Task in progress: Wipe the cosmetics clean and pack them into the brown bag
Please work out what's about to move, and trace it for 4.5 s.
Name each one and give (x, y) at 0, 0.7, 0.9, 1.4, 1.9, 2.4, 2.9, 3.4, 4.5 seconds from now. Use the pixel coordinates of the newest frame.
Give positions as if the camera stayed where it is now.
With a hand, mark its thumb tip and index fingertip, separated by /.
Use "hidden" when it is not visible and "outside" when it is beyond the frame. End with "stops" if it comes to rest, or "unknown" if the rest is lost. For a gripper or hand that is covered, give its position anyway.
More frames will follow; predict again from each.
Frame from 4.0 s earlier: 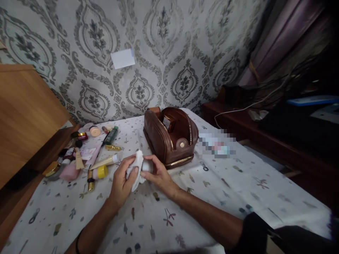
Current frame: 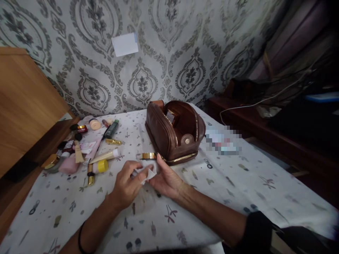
white wet wipe: (147, 174) (148, 172) (140, 166) (142, 166) (137, 160) (132, 157) (132, 164) (131, 182) hidden
left hand: (145, 173)/(151, 168) (145, 173)/(151, 166) (145, 171)/(146, 159) (146, 172)/(145, 161) (146, 170)/(141, 159) (145, 171)/(135, 158) (145, 169)/(140, 153) (138, 160)/(141, 155) (125, 156)/(124, 155)
right hand: (156, 153)/(145, 157) (155, 154)/(145, 156) (155, 153)/(145, 155) (155, 154)/(146, 156) (153, 155)/(145, 154) (151, 159)/(148, 157) (142, 171)/(149, 153) (144, 172)/(141, 157) (172, 125)/(169, 123)

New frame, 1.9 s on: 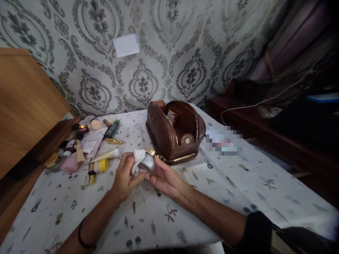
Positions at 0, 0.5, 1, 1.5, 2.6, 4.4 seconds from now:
white wet wipe: (138, 159) (133, 156) (133, 163) (131, 181) hidden (136, 159)
left hand: (146, 169)/(141, 159) (146, 170)/(135, 157) (145, 168)/(140, 153) (139, 160)/(142, 155) (126, 155)/(125, 154) (135, 157)/(131, 168)
right hand: (153, 155)/(146, 153) (152, 159)/(148, 156) (143, 170)/(150, 152) (144, 171)/(142, 156) (172, 125)/(170, 123) unknown

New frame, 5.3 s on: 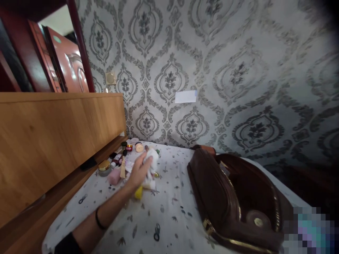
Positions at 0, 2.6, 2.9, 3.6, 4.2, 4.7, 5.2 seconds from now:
white wet wipe: (152, 158) hidden (181, 173) (189, 178) (191, 178) (194, 181) (170, 191)
round pink compact with metallic rim: (134, 142) hidden (189, 178) hidden hidden hidden (180, 191)

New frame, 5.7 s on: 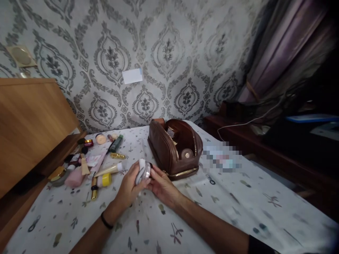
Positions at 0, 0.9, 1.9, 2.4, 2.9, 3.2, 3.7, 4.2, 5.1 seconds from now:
white wet wipe: (140, 171) (133, 177) (141, 174) (145, 185) (132, 163) (154, 175) (142, 171) (134, 171) (150, 169)
round pink compact with metallic rim: (147, 171) (146, 172) (150, 171) (148, 171) (147, 173) (148, 174) (148, 175) (144, 176) (150, 181)
left hand: (149, 178)/(148, 164) (130, 165)/(132, 168) (143, 177)/(141, 167) (140, 172)/(142, 171) (124, 167)/(126, 164) (153, 193)/(160, 177) (150, 185)/(145, 163) (140, 173)/(139, 164) (148, 188)/(152, 167)
right hand: (151, 170)/(147, 166) (152, 163)/(143, 170) (151, 175)/(151, 165) (147, 178)/(149, 164) (153, 167)/(148, 169) (150, 179)/(148, 174) (149, 177)/(151, 167) (152, 171)/(143, 176) (150, 177)/(146, 180)

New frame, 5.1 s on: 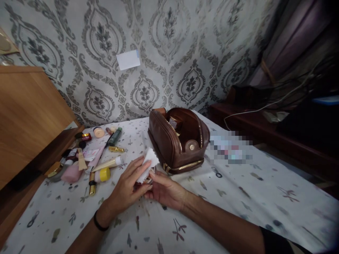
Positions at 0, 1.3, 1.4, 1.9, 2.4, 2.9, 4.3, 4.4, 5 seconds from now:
white wet wipe: (149, 163) (134, 169) (130, 170) (124, 160) (141, 155) (134, 152) (131, 170) (131, 170) (132, 166)
round pink compact with metallic rim: (150, 176) (142, 173) (140, 170) (139, 153) (147, 158) (139, 161) (137, 165) (137, 165) (142, 160)
left hand: (148, 183)/(151, 161) (146, 188)/(143, 157) (143, 185)/(140, 154) (128, 153)/(124, 146) (139, 170)/(142, 153) (137, 167)/(131, 150) (146, 177)/(138, 154) (146, 176)/(137, 154) (139, 169)/(136, 154)
right hand: (150, 172)/(145, 175) (150, 162)/(146, 159) (149, 161)/(145, 156) (142, 157)/(143, 147) (144, 160)/(146, 155) (147, 157)/(143, 153) (144, 162)/(143, 153) (144, 161)/(141, 152) (143, 160)/(144, 149)

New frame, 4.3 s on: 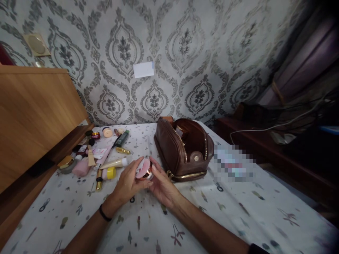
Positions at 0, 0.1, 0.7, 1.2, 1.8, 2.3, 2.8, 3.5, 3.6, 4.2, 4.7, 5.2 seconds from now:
white wet wipe: (138, 172) (137, 172) (139, 169) (135, 176) (140, 183) (148, 185) (149, 188) (150, 193) stops
round pink compact with metallic rim: (144, 169) (144, 169) (149, 164) (143, 165) (172, 138) (185, 131) (182, 133) (183, 133) (183, 133) hidden hidden (180, 132)
left hand: (151, 180)/(144, 158) (151, 179)/(144, 158) (145, 172)/(143, 158) (137, 166)/(138, 160) (138, 167)/(137, 171) (148, 174)/(143, 175) (150, 177)/(146, 179) (151, 179)/(147, 182) (152, 180)/(148, 182) (145, 182)/(144, 178) (150, 182)/(147, 183) (147, 182)/(146, 181)
right hand: (151, 166)/(149, 157) (151, 165)/(148, 157) (151, 164)/(151, 154) (146, 170)/(147, 160) (176, 140)/(176, 133) (189, 130)/(186, 130) (187, 135)/(183, 132) (187, 134)/(186, 132) (189, 134)/(187, 132) (181, 142)/(181, 141) (186, 139)/(183, 137) (186, 140)/(183, 138)

